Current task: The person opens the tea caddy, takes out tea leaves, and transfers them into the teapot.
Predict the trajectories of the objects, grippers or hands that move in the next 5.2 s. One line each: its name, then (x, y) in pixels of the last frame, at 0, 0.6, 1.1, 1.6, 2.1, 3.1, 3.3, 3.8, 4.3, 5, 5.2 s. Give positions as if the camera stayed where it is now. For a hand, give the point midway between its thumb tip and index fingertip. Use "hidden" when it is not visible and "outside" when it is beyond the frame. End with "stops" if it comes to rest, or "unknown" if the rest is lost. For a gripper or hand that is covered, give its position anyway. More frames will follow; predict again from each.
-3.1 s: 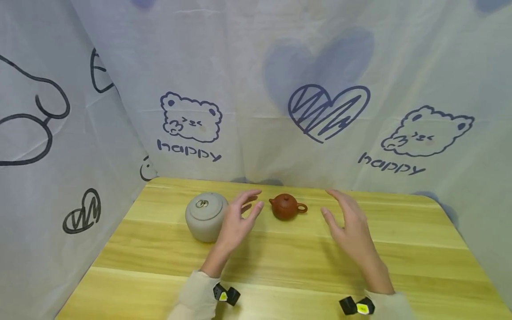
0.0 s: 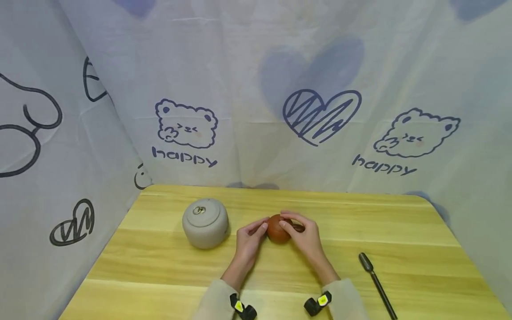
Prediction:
red clay teapot lid: (278, 221) (278, 231) (277, 230) (278, 231) (282, 230) (301, 247) (301, 250) (300, 259) stops
right hand: (278, 215) (278, 224) (277, 224) (278, 223) (282, 222) (300, 239) (300, 244) (297, 250) (295, 252) (296, 251) (298, 246)

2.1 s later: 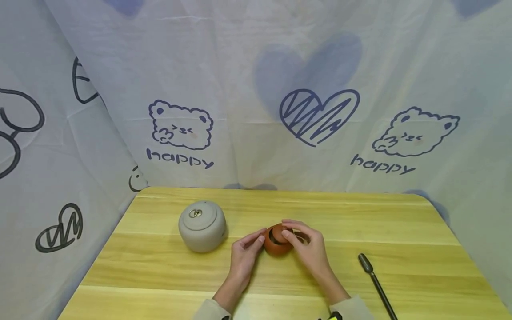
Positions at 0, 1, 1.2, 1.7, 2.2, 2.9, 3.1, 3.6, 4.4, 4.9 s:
red clay teapot lid: (280, 233) (300, 250) (300, 253) (299, 262) stops
left hand: (263, 229) (263, 228) (263, 229) (262, 228) (263, 228) (262, 228) (261, 227) (252, 217) (217, 209) (195, 203)
right hand: (280, 225) (299, 242) (299, 246) (295, 252) (294, 254) (295, 253) (296, 249) (298, 235) (268, 222) (246, 216)

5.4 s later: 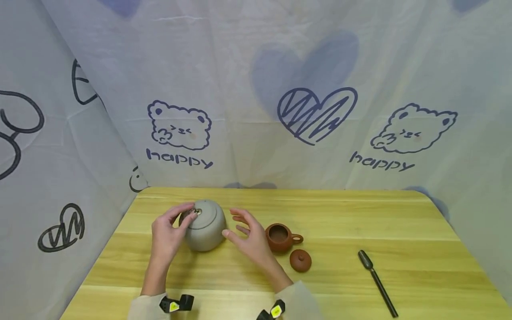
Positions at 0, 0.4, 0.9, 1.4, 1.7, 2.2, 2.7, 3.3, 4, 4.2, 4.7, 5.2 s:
gray tea caddy lid: (201, 214) (201, 214) (201, 214) (200, 213) (200, 215) (197, 214) (188, 215) (176, 215) (167, 223) (166, 225) (165, 229) (165, 232)
left hand: (197, 207) (196, 208) (197, 207) (195, 206) (196, 206) (192, 204) (184, 201) (171, 202) (163, 210) (162, 212) (162, 215) (163, 219)
right hand: (226, 216) (222, 220) (217, 219) stops

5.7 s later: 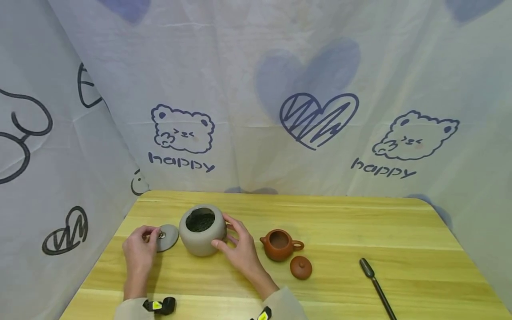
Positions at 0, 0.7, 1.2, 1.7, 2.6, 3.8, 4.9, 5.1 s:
left hand: (162, 225) (160, 223) (169, 217) (184, 218) (192, 221) stops
right hand: (218, 223) (220, 223) (225, 224) (235, 228) (283, 254) (369, 277) (375, 291) (375, 287)

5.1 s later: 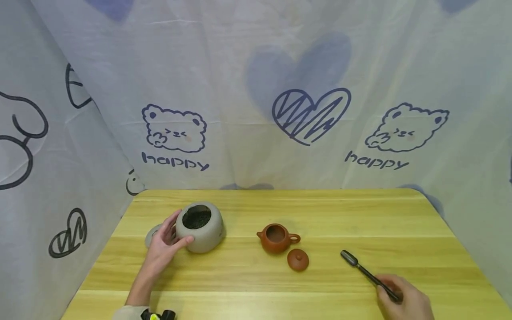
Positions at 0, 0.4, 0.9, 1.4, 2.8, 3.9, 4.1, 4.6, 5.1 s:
dark long-handled tea scoop: (371, 276) (362, 266) (356, 256) (342, 245) (277, 214) (231, 199) (225, 200) (209, 206) (205, 212)
right hand: (369, 276) (367, 262) (361, 247) (349, 232) (290, 200) (245, 187) (236, 187) (217, 193) (210, 201)

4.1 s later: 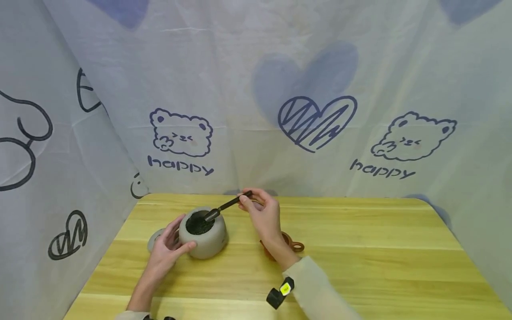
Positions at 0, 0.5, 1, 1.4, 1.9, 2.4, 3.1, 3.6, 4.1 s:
dark long-handled tea scoop: (229, 204) (213, 209) (209, 216) (208, 218) (208, 219) (212, 219) (213, 218) (217, 214) (222, 212)
right hand: (241, 192) (221, 198) (214, 205) (212, 208) (211, 214) (216, 212) (222, 207) (228, 202) (234, 201)

